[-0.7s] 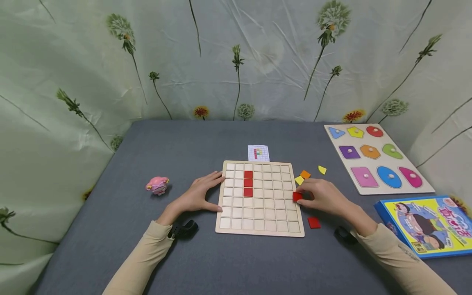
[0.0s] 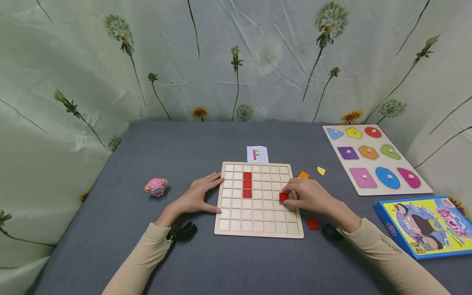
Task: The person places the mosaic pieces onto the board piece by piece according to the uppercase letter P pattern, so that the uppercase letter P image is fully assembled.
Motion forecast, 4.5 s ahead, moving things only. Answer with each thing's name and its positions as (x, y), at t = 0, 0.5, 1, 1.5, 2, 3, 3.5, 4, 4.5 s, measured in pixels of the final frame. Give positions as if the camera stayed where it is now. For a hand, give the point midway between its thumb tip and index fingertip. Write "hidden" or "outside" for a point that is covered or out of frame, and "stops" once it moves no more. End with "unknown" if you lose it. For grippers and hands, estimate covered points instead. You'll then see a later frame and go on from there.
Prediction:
red square tile: (284, 197) (276, 198) (266, 198) (257, 202) (251, 203) (247, 203) stops
right hand: (282, 200) (274, 200) (264, 202) (255, 205) (249, 207) (251, 205) (263, 203) (279, 205) (293, 210)

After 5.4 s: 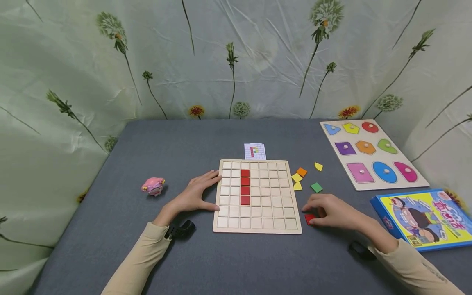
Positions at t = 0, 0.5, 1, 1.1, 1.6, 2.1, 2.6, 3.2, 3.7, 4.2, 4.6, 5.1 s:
red square tile: (310, 219) (310, 217) (308, 216) (308, 214) (299, 210) (287, 208) (275, 207) (262, 209) (256, 210) (251, 210) (248, 211) (246, 211)
right hand: (304, 219) (308, 221) (306, 218) (306, 217) (296, 213) (284, 211) (272, 211) (259, 212) (254, 213) (248, 213) (244, 213) (242, 213)

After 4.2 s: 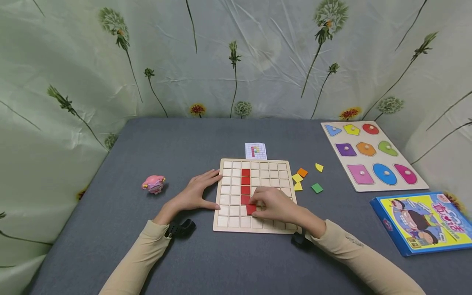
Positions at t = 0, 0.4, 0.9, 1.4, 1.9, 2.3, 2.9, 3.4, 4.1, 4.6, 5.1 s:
right hand: (249, 212) (245, 212) (243, 213) (244, 210) (255, 204) (265, 197) (285, 182) (294, 175) (301, 173) (302, 177) (304, 177)

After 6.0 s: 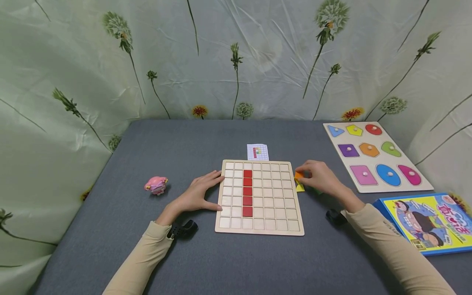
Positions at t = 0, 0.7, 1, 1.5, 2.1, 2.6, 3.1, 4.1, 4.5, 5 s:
orange square tile: (298, 176) (284, 174) (279, 174) (271, 174) (261, 174) (257, 173) stops
right hand: (295, 176) (281, 175) (276, 175) (266, 175) (257, 175) (253, 175) (256, 174) (287, 176) (299, 178) (311, 182)

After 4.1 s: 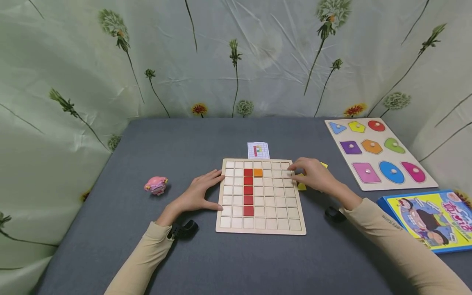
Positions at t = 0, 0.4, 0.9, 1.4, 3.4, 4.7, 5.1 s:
green square tile: hidden (321, 189) (321, 189) (321, 187) (307, 186) (284, 185) (277, 186)
right hand: (288, 175) (300, 176) (312, 181) (320, 184) (306, 187) (282, 187) (275, 188)

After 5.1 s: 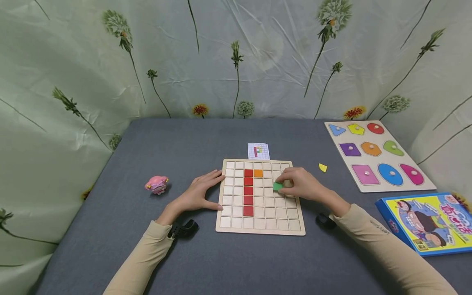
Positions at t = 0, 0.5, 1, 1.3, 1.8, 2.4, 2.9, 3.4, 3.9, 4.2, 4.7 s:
green square tile: (277, 187) (270, 188) (264, 189) (262, 190) stops
right hand: (275, 189) (267, 191) (261, 192) (259, 193) (256, 194) (259, 190) (274, 184) (286, 180) (293, 180) (297, 179) (300, 180)

